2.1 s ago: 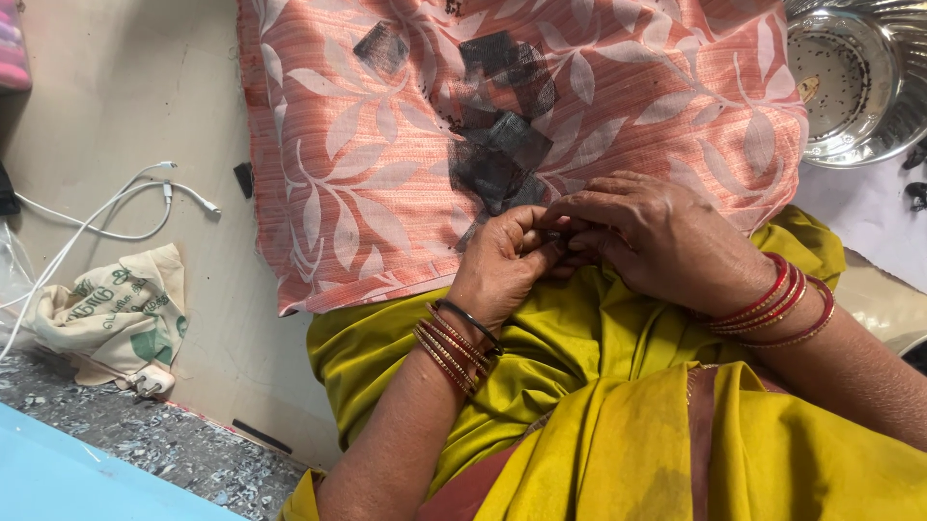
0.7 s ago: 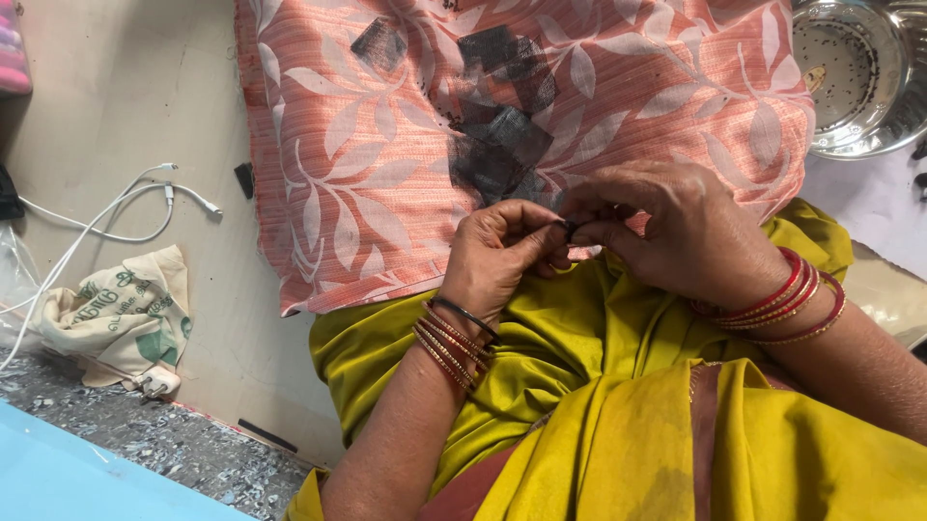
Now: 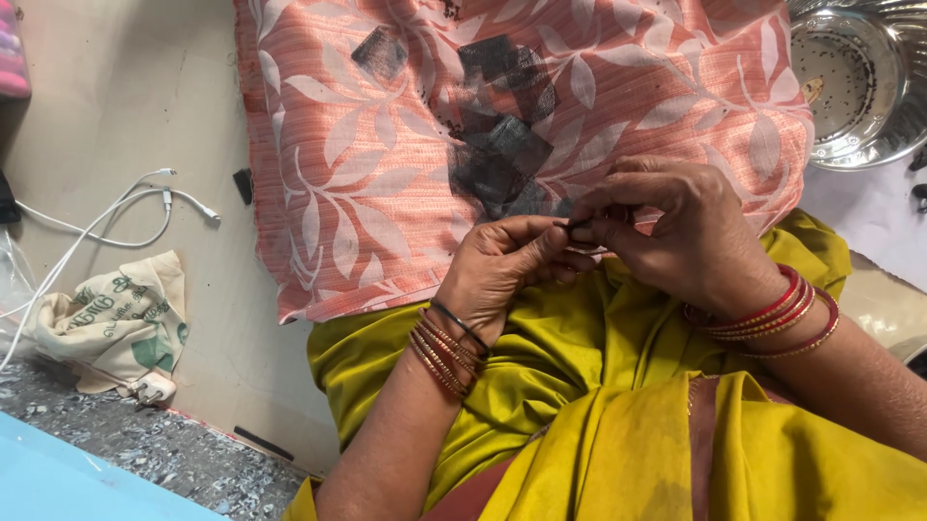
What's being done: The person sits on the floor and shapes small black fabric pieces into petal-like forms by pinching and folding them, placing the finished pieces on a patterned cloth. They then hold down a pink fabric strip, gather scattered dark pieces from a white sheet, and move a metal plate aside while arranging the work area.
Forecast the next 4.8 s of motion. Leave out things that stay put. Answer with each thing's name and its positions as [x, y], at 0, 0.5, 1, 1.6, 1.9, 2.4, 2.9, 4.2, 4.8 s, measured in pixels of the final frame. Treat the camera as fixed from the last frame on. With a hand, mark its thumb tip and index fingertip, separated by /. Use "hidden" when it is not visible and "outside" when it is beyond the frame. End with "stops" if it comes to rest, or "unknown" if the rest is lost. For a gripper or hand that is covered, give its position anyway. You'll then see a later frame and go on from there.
small folded black fabric piece: [571, 229] [570, 234] [567, 233] [564, 230] [564, 235] [559, 228] [575, 223] [577, 205] [568, 203]
left hand: [557, 234]/[578, 229] [557, 243]/[577, 236] [552, 237]/[563, 228] [551, 236]/[563, 236] [548, 236]/[562, 230] [545, 239]/[551, 227] [562, 222]/[563, 215] [573, 213]/[578, 192] [574, 214]/[574, 217]
right hand: [591, 225]/[584, 211] [589, 238]/[580, 224] [581, 246]/[563, 226] [573, 239]/[563, 225] [588, 227]/[576, 220] [586, 243]/[578, 220] [591, 223]/[607, 250] [603, 209]/[616, 241] [591, 226]/[581, 231]

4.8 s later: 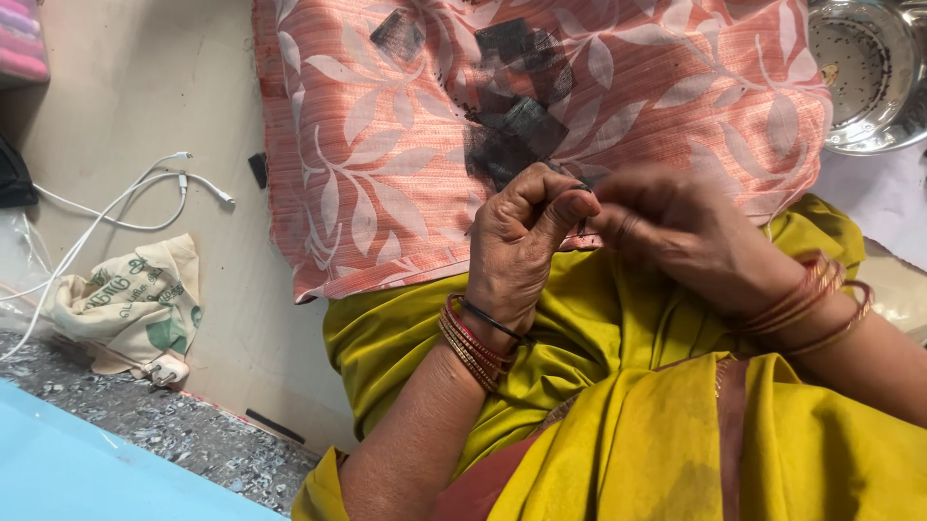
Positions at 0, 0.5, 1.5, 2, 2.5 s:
small folded black fabric piece: [582, 190] [613, 226] [601, 222] [616, 213] [594, 214]
left hand: [589, 201]/[588, 205] [609, 223]/[606, 234] [579, 233]/[580, 234] [622, 233]/[607, 226] [597, 214]/[585, 235]
right hand: [605, 214]/[595, 219] [627, 228]/[617, 207] [620, 236]/[587, 186] [623, 203]/[628, 142] [618, 215]/[592, 138]

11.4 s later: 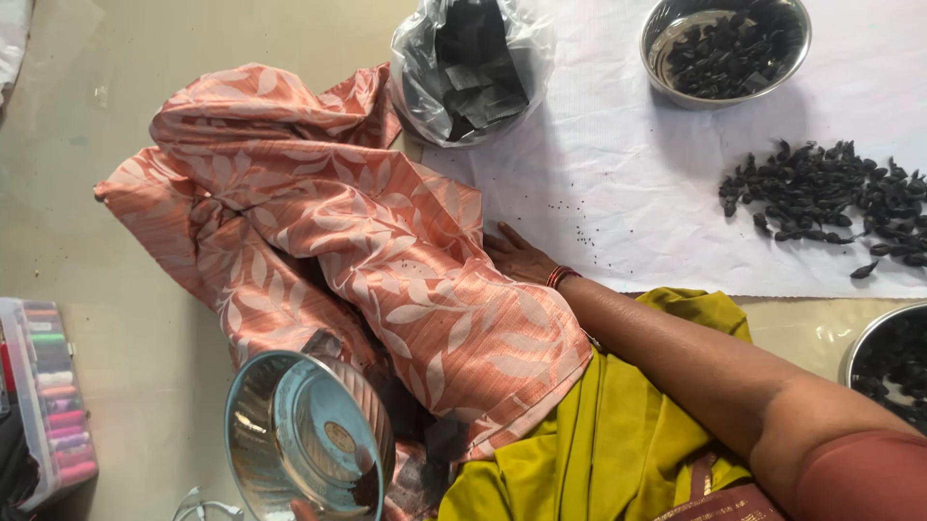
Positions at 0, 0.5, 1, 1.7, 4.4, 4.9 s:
steel bowl with tiny seeds: hidden hidden [340, 450] [281, 480] hidden hidden
pink leaf-patterned cloth: [355, 260] [355, 261] [354, 276] [348, 300] [312, 283] [312, 283]
white sheet with magenta underside: [674, 156] [674, 156] [674, 156] [674, 156] [662, 175] [650, 175]
right hand: [484, 280]/[467, 252] [492, 175]/[499, 165] [389, 176]/[372, 164] [447, 316]/[417, 286] [507, 248]/[500, 245] [540, 255]/[538, 235]

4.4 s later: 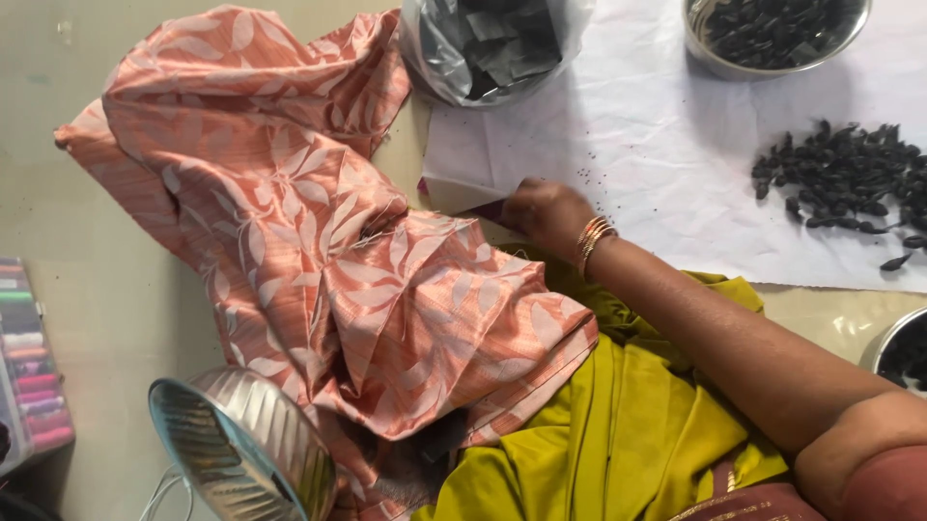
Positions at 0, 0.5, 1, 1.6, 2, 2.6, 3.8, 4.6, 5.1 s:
steel bowl with tiny seeds: hidden hidden [381, 457] [356, 428] stops
pink leaf-patterned cloth: [326, 243] [326, 243] [326, 243] [326, 243] [317, 238] [309, 216] stops
white sheet with magenta underside: [674, 148] [662, 148] [677, 144] [681, 122] [680, 125] [677, 118] [693, 110] [709, 98] [706, 104]
right hand: [515, 216]/[508, 213] [550, 223]/[549, 204] [563, 209]/[567, 202] [559, 196]/[564, 190] [563, 189]/[567, 183] [572, 178]/[572, 172] [630, 346]/[616, 334] [705, 310]/[663, 289] [642, 230]/[685, 178]

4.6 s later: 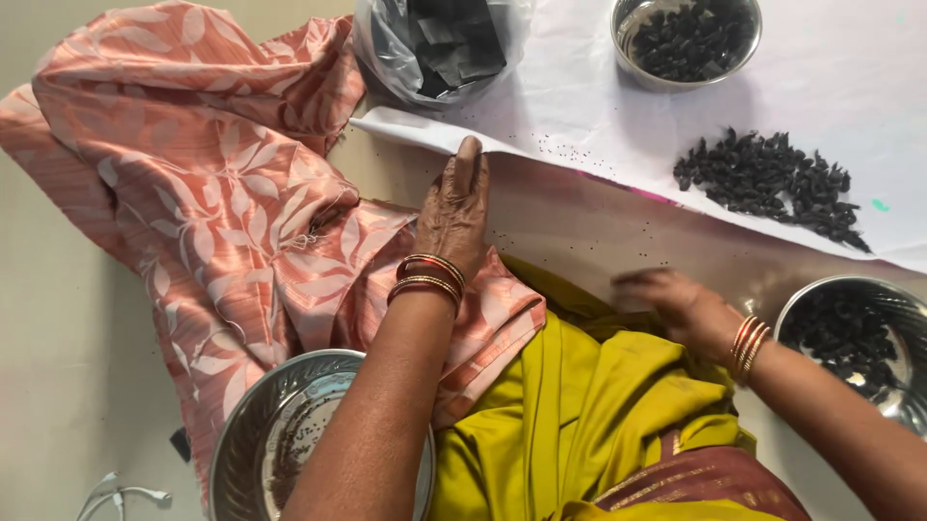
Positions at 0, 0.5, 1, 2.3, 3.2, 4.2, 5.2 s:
left hand: [460, 217]/[478, 148] [468, 213]/[477, 145] [473, 215]/[472, 140] [466, 215]/[476, 133] [469, 211]/[476, 135] [484, 210]/[483, 126] [479, 200]/[482, 131]
right hand: [651, 316]/[613, 297] [592, 241]/[629, 192] [663, 257]/[714, 227] [562, 312]/[555, 297] [506, 272]/[485, 234] [492, 200]/[478, 159] [518, 242]/[510, 196]

